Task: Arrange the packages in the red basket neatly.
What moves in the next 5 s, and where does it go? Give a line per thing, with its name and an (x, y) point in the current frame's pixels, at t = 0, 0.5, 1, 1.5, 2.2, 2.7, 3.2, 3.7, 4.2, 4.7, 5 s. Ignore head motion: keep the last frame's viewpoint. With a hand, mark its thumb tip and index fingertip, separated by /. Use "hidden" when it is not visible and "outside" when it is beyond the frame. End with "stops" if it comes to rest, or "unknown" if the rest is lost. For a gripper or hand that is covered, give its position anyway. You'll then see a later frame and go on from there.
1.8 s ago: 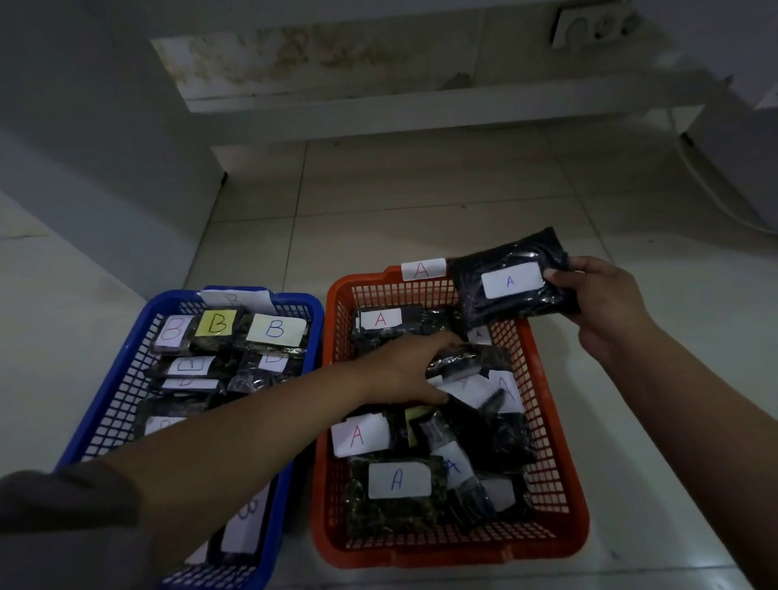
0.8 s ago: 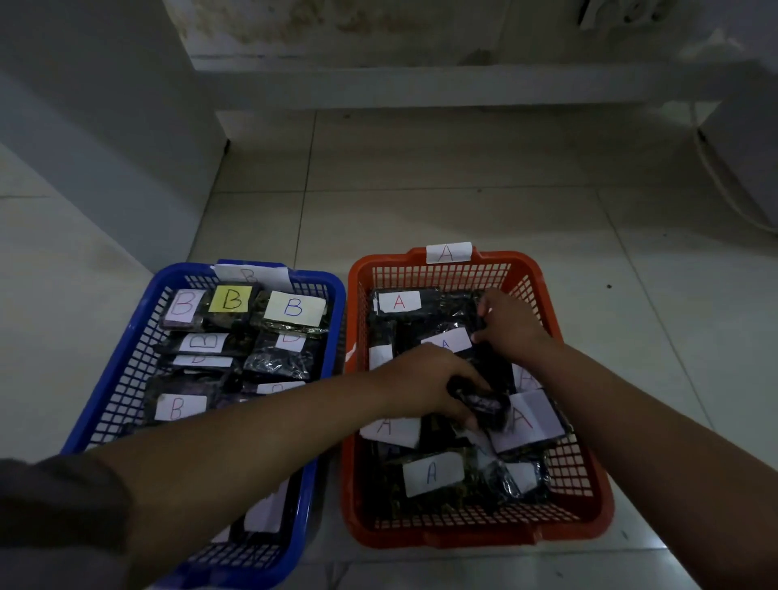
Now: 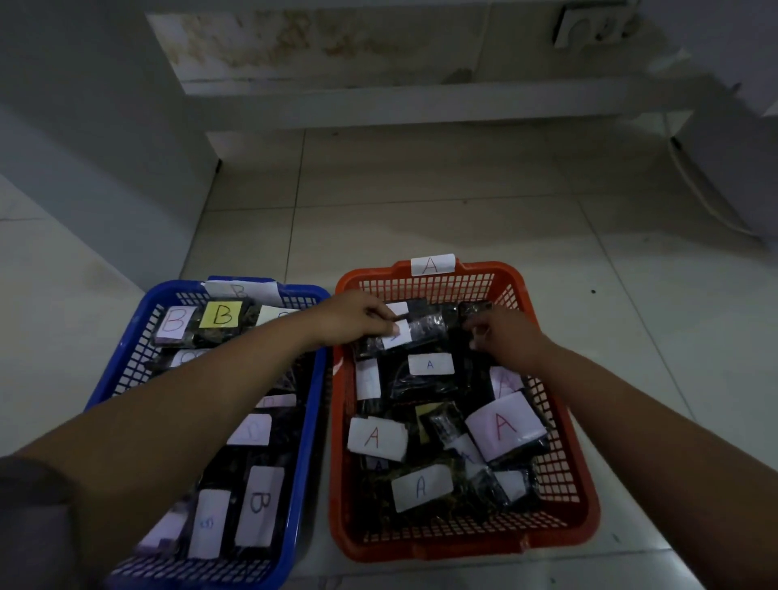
small narrow dark package with blue A label: (406, 331) (437, 343) (417, 343) (427, 306) (493, 280) (462, 327) (469, 323) (426, 312) (439, 322) (454, 318) (454, 320)
long dark package with pink red-A label: (504, 383) (504, 383) (504, 383) (504, 383) (504, 383) (504, 383) (506, 382) (508, 345) (491, 333) (491, 325) (494, 325)
left hand: (400, 326)/(401, 321) (429, 336)/(434, 325) (387, 372)/(387, 329) (419, 333)/(417, 292) (426, 310)/(427, 288) (466, 337)/(463, 283) (476, 342)/(465, 306) (426, 326)/(428, 297) (447, 336)/(434, 296) (464, 332)/(440, 329) (462, 323)/(431, 340)
right hand: (471, 340)/(464, 326) (451, 358)/(442, 320) (433, 354)/(425, 318) (475, 308)/(468, 274) (498, 262)/(505, 233) (459, 304)/(466, 286) (499, 371)/(478, 341) (499, 325)/(498, 286) (492, 300)/(476, 290) (492, 366)/(485, 297) (497, 347)/(490, 299)

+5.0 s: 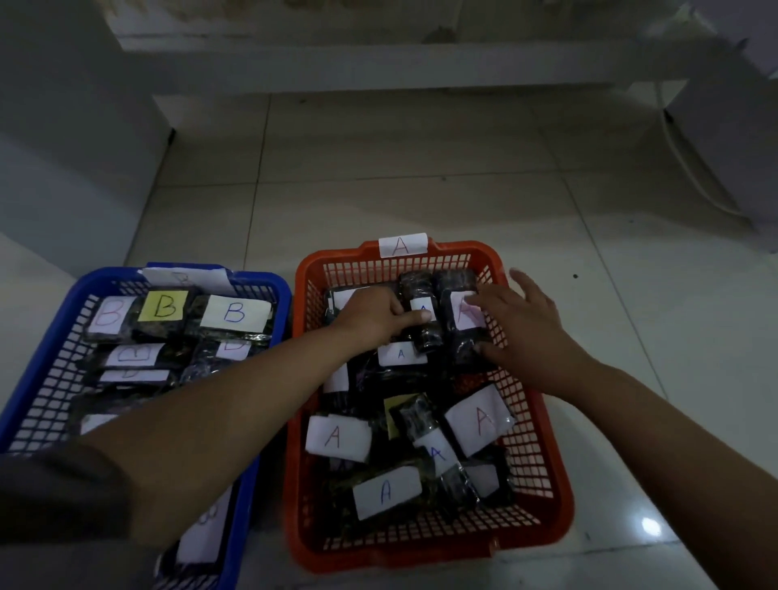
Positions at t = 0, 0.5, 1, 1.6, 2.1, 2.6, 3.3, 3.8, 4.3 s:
dark package with large pink red-A label: (479, 420) (490, 429) (480, 426) (476, 401) (480, 385) (495, 370) (518, 422) (536, 464) (529, 434)
small package with white red-A label: (338, 438) (338, 438) (338, 438) (338, 438) (338, 438) (329, 447) (331, 485) (331, 485) hidden
long shiny package with blue A label: (435, 451) (435, 451) (438, 454) (437, 463) (445, 467) (446, 521) stops
black package with yellow A label: (395, 412) (395, 412) (395, 412) (395, 412) (395, 412) (395, 412) (420, 426) (441, 422) (454, 422)
left hand: (432, 314)/(400, 331) (405, 417)/(421, 380) (408, 421)/(416, 393) (424, 443)/(424, 399) (413, 458)/(422, 407) (403, 412)/(410, 367) (401, 411)/(420, 406) (426, 404)/(441, 384) (437, 422)/(446, 396)
right hand: (468, 340)/(463, 287) (490, 441)/(467, 376) (465, 440)/(461, 390) (479, 389)/(477, 345) (501, 361)/(490, 345) (519, 353)/(506, 343) (526, 388)/(504, 392) (532, 425)/(509, 434) (531, 399)/(515, 408)

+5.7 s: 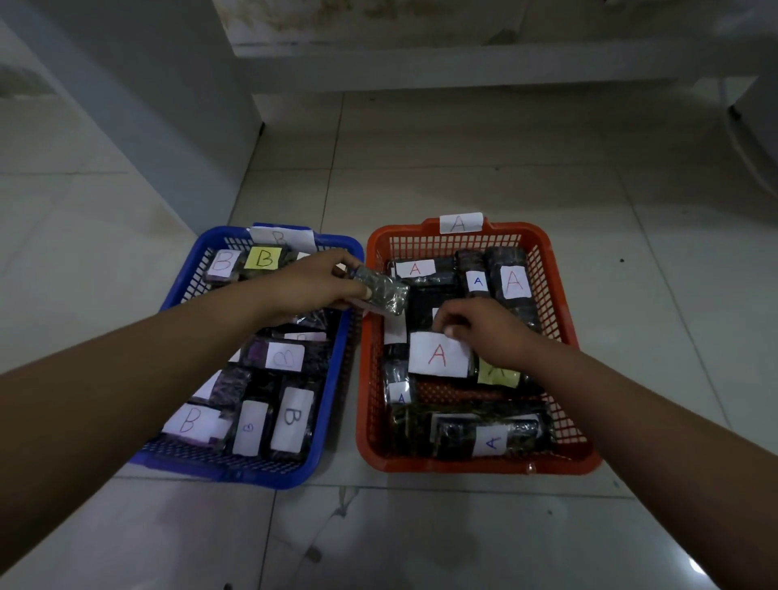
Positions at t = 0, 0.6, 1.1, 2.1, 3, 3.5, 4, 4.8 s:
dark package with large pink red-A label: (440, 354) (490, 353) (497, 354) (509, 354) (507, 355) (513, 348) (521, 363) (533, 354)
small package with white red-A label: (378, 291) (430, 312) (457, 319) (449, 342) (449, 366) (450, 361) (448, 380) (448, 380)
greenish package with blue A label: (452, 421) (452, 421) (452, 421) (452, 421) (452, 421) (452, 421) (480, 417) (428, 376)
long shiny package with blue A label: (489, 438) (489, 438) (489, 438) (489, 438) (489, 438) (489, 438) (490, 438) (461, 347)
left hand: (371, 292)/(369, 275) (413, 329)/(403, 303) (431, 289)/(431, 322) (445, 335)/(440, 310) (444, 391)/(438, 337) (452, 381)/(450, 341) (470, 462)/(450, 416) (435, 361)/(429, 358)
right hand: (446, 329)/(434, 335) (502, 327)/(486, 321) (460, 335)/(456, 301) (512, 383)/(503, 327) (509, 378)/(501, 331) (514, 378)/(511, 320) (525, 394)/(513, 336) (532, 382)/(525, 334)

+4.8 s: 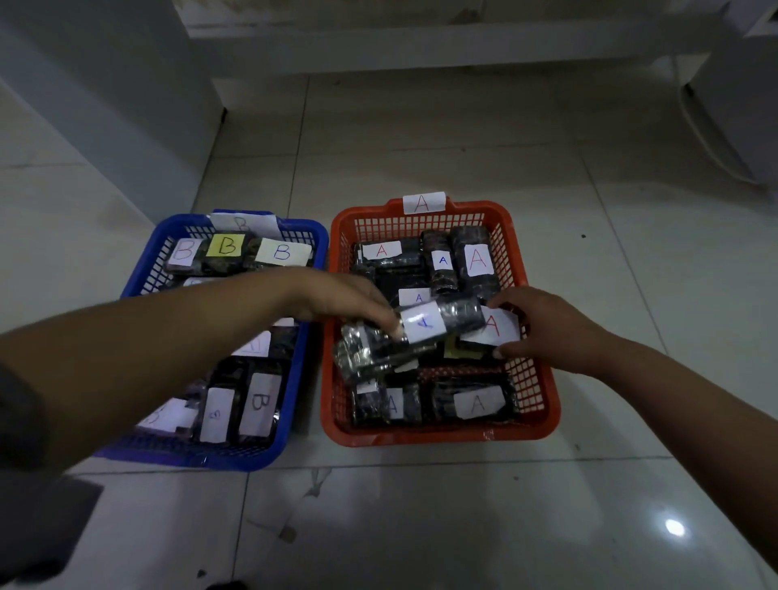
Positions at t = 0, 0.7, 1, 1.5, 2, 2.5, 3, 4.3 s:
dark package with large pink red-A label: (492, 326) (480, 356) (470, 371) (475, 368) (507, 305) (508, 330) (478, 391) (484, 403)
small package with white red-A label: (406, 365) (406, 365) (406, 365) (406, 365) (406, 360) (406, 356) (407, 353) (398, 349)
greenish package with blue A label: (387, 350) (394, 316) (395, 311) (397, 307) (380, 291) (380, 291) (380, 291) (373, 286)
long shiny package with blue A label: (422, 322) (430, 300) (424, 289) stops
black package with yellow A label: (463, 349) (463, 349) (463, 349) (463, 349) (462, 342) (458, 332) stops
greenish package with black A label: (379, 365) (392, 331) (387, 323) stops
left hand: (396, 336)/(393, 335) (417, 301)/(415, 290) (412, 296)/(410, 283) (408, 314)/(410, 280) (451, 350)/(449, 341) (452, 393)/(446, 355) (398, 354)/(409, 350) (364, 332)/(370, 318)
right hand: (493, 353)/(487, 308) (486, 387)/(479, 339) (475, 395)/(463, 346) (479, 394)/(468, 347) (502, 335)/(506, 289) (508, 356)/(503, 314) (488, 418)/(469, 371) (474, 400)/(441, 382)

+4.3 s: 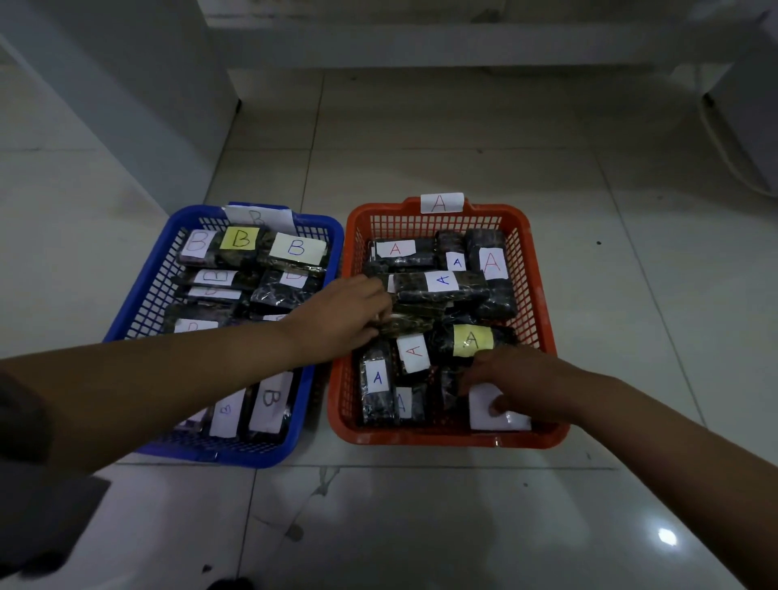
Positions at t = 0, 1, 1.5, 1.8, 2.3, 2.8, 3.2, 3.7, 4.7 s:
greenish package with blue A label: (389, 286) (397, 241) (407, 243) stops
long shiny package with blue A label: (440, 283) (478, 250) (461, 267) (463, 269) (473, 279) (468, 296) (457, 316) (423, 350) (416, 359)
greenish package with black A label: (408, 320) (408, 320) (408, 320) (397, 317) (402, 287) (411, 277) stops
left hand: (379, 332)/(386, 317) (394, 256)/(392, 226) (399, 259)/(396, 223) (412, 287)/(408, 260) (398, 308)/(402, 273) (403, 291)/(412, 248) (410, 376)/(413, 325) (383, 350)/(393, 317) (410, 365)/(428, 312)
right hand: (488, 405)/(454, 385) (482, 276)/(479, 239) (469, 291)/(469, 252) (469, 294)/(470, 256) (470, 311)/(482, 277) (455, 326)/(474, 288) (430, 339)/(464, 274) (423, 369)/(433, 314) (499, 387)/(483, 370)

